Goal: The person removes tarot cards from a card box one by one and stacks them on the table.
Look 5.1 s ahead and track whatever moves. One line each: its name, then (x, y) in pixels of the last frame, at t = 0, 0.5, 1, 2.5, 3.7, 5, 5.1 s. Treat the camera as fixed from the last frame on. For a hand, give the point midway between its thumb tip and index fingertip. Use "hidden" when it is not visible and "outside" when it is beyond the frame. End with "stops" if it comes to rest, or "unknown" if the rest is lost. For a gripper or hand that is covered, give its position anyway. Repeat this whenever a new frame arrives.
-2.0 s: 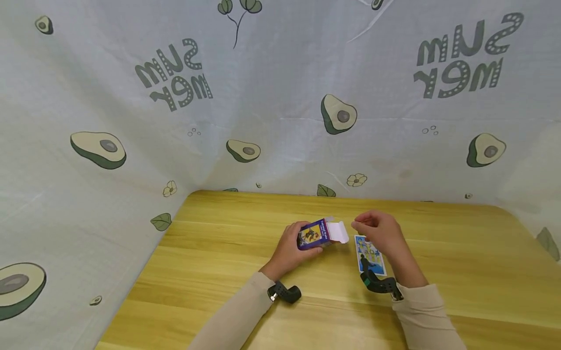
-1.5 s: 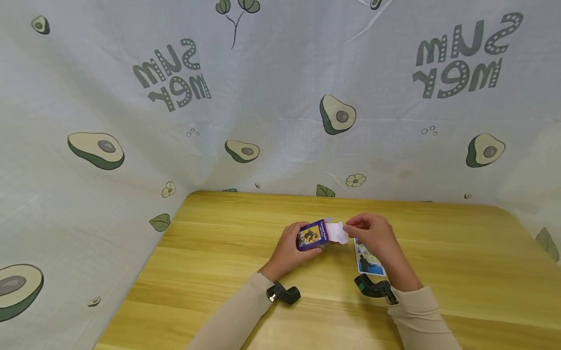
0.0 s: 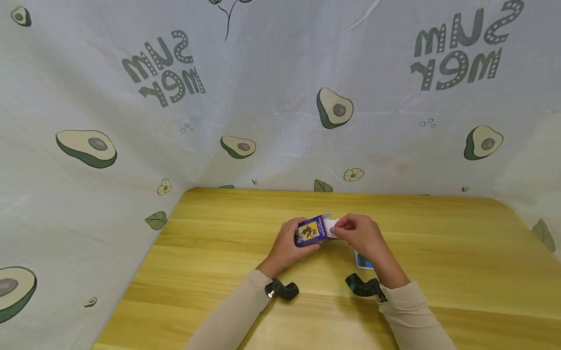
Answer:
white line-drawing tarot card: hidden hidden hidden (330, 226) (342, 224) (358, 222) (359, 222)
right hand: (346, 231) (342, 234) (342, 235) (355, 227) (372, 221) (390, 217) (391, 217)

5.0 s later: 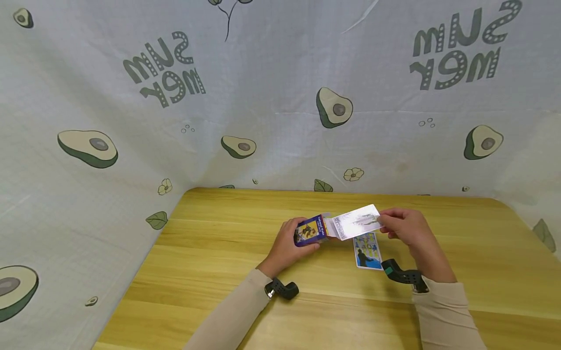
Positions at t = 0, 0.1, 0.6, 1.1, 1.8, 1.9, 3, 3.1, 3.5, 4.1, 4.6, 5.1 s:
white line-drawing tarot card: (358, 222) (359, 222) (370, 229) (368, 230) (373, 237) (372, 237) (372, 244) (372, 245) (370, 246) stops
right hand: (390, 217) (390, 216) (396, 212) (392, 219) (392, 222) (391, 222) (390, 229) (390, 229) (389, 232) stops

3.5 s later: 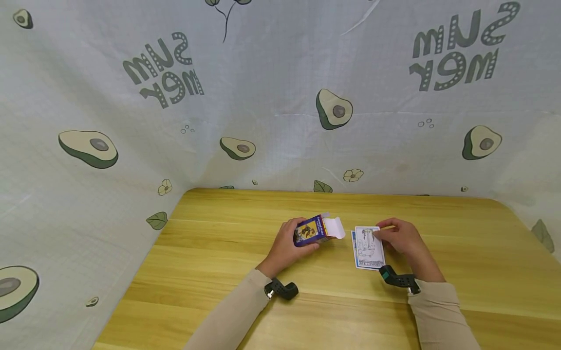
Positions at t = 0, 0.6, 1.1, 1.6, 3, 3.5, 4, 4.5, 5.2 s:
right hand: (388, 232) (387, 233) (389, 233) (387, 236) (385, 237) (385, 236) (385, 235) (376, 226) (363, 219)

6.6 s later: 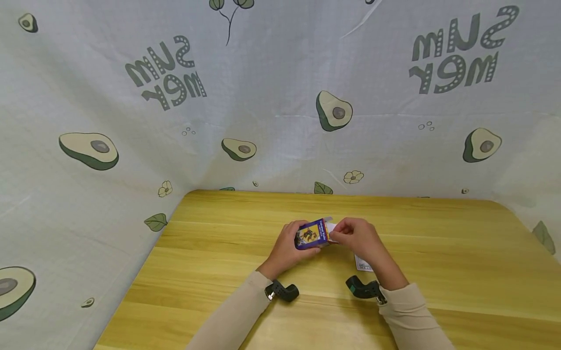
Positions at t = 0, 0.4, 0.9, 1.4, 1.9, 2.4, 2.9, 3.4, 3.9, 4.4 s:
colorful purple and yellow tarot card: hidden hidden hidden (330, 228) (333, 229) (337, 228) (341, 227) (346, 227) (355, 224) (359, 220)
right hand: (344, 236) (343, 238) (343, 237) (344, 237) (350, 233) (358, 228) (366, 226) (375, 225) (384, 222) (390, 217)

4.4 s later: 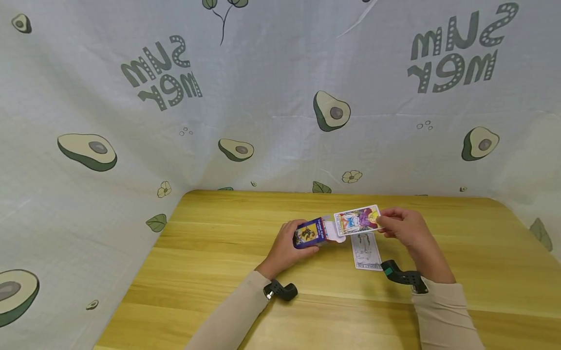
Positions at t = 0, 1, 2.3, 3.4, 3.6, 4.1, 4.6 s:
colorful purple and yellow tarot card: (358, 220) (365, 214) (371, 230) (369, 246) stops
right hand: (389, 217) (395, 215) (395, 216) (386, 229) (386, 230) stops

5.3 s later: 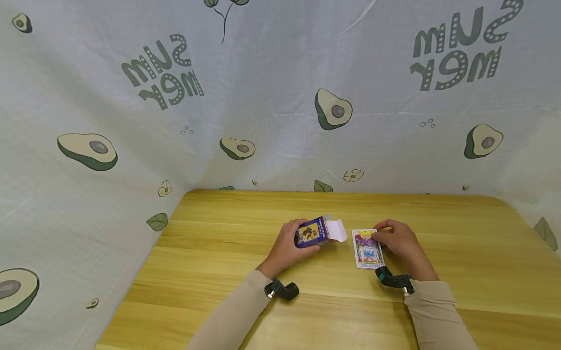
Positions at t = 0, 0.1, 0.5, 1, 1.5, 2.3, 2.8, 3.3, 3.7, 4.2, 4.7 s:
right hand: (386, 235) (386, 235) (386, 235) (386, 236) (386, 236) (386, 235) (385, 233) (371, 223) (359, 221) (348, 225) (344, 230)

